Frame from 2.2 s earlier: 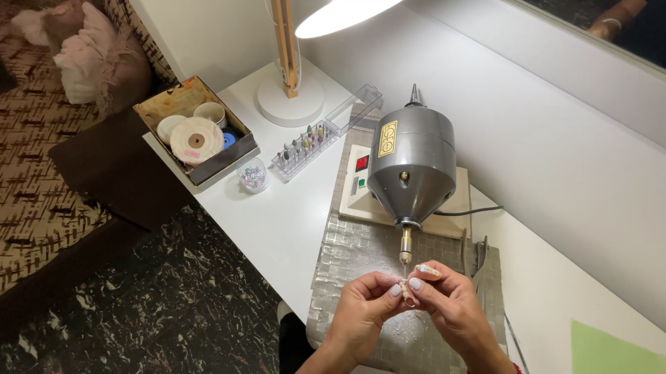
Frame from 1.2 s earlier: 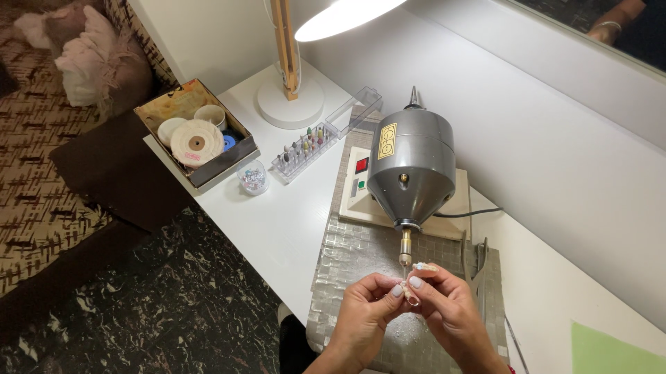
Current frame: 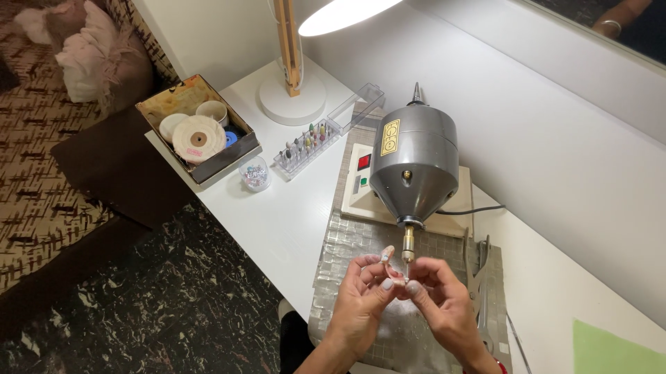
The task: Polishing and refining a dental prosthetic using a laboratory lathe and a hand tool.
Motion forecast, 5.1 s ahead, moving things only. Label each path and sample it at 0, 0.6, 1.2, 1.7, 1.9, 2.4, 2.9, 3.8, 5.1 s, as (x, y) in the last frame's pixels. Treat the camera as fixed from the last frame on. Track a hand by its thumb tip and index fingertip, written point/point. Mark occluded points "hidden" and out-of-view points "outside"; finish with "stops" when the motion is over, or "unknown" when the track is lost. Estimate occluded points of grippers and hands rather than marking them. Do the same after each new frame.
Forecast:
left hand: (395, 282)/(379, 263) (403, 284)/(400, 279) stops
right hand: (408, 287)/(410, 271) (410, 289)/(410, 277) (413, 285)/(419, 250) (413, 282)/(417, 253) stops

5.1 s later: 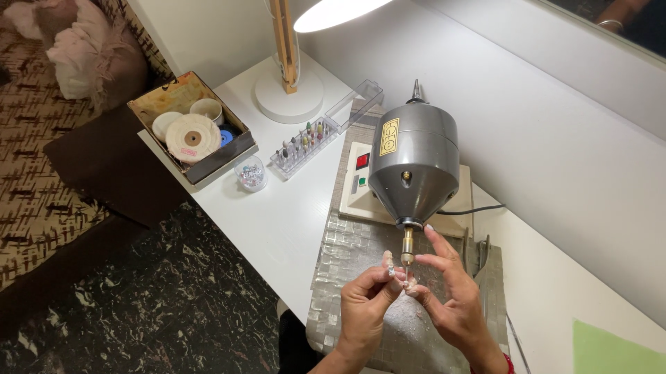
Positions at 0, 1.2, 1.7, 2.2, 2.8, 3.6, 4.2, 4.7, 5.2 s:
right hand: (412, 286)/(415, 259) (415, 287)/(415, 261) (417, 286)/(416, 262) (414, 289)/(415, 262) (416, 288)/(415, 261) (410, 292)/(414, 283) (414, 289)/(419, 279) stops

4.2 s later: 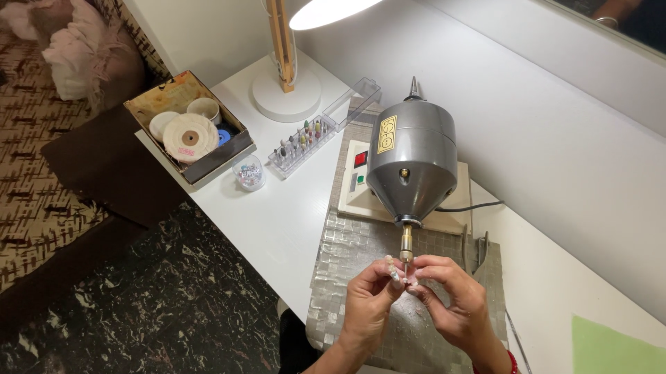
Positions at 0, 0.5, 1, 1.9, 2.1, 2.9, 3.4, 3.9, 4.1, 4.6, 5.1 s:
left hand: (403, 280)/(399, 277) (405, 280)/(399, 276) (403, 280)/(399, 275) (404, 279)/(398, 276) (405, 279)/(399, 277) (399, 278)/(395, 270) (402, 281)/(398, 273) (395, 289)/(392, 258) (401, 293)/(396, 274) (401, 295)/(400, 283) (402, 291)/(402, 281)
right hand: (412, 287)/(418, 276) (413, 286)/(418, 276) (413, 287)/(418, 275) (413, 287)/(418, 277) (414, 287)/(418, 277) (414, 287)/(429, 286) (415, 289)/(431, 286) (418, 290)/(423, 285) (411, 296)/(414, 282) (414, 287)/(409, 284) (414, 285)/(409, 285)

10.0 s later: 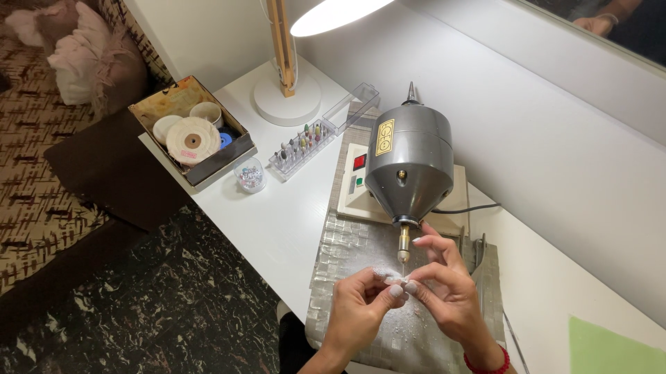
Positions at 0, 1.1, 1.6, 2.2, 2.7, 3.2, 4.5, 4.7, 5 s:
pink partial denture: (396, 280) (399, 283) (397, 283) (398, 288) (408, 294) (404, 290) (397, 293) (394, 280) (374, 275)
left hand: (403, 288)/(401, 287) (402, 290)/(402, 289) (396, 291)/(401, 284) (396, 295)/(398, 290) (406, 296)/(384, 307) (404, 297)/(407, 293) (399, 301)/(392, 265) (393, 289)/(397, 270) (371, 282)/(374, 262)
right hand: (410, 281)/(409, 286) (412, 280)/(409, 283) (410, 283)/(404, 281) (408, 288)/(405, 286) (416, 291)/(422, 295) (407, 294)/(415, 299) (403, 282)/(408, 290) (404, 277)/(400, 288) (396, 291)/(397, 290)

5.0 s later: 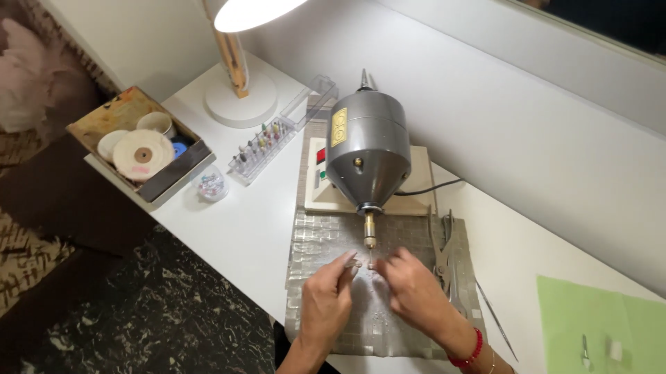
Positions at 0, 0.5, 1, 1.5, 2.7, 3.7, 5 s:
pink partial denture: (353, 264) (301, 277) (374, 265) (370, 266) (368, 265) (377, 271) (376, 271)
small cleaning brush: (615, 358) (549, 327) (498, 303) (404, 276) (396, 274) (412, 248) (412, 248)
slim metal carving tool: (496, 320) (496, 320) (496, 320) (496, 320) (496, 320) (475, 256) (436, 234)
left hand: (350, 272)/(351, 252) (299, 284)/(298, 265) (379, 273)/(378, 254) (370, 274)/(365, 250) (370, 271)/(376, 254) (383, 278)/(385, 262) (385, 277)/(379, 261)
right hand: (375, 277)/(377, 276) (508, 281)/(509, 273) (508, 311)/(501, 299) (408, 276)/(409, 285) (403, 282)/(399, 288) (470, 274)/(461, 271) (460, 262)/(460, 251)

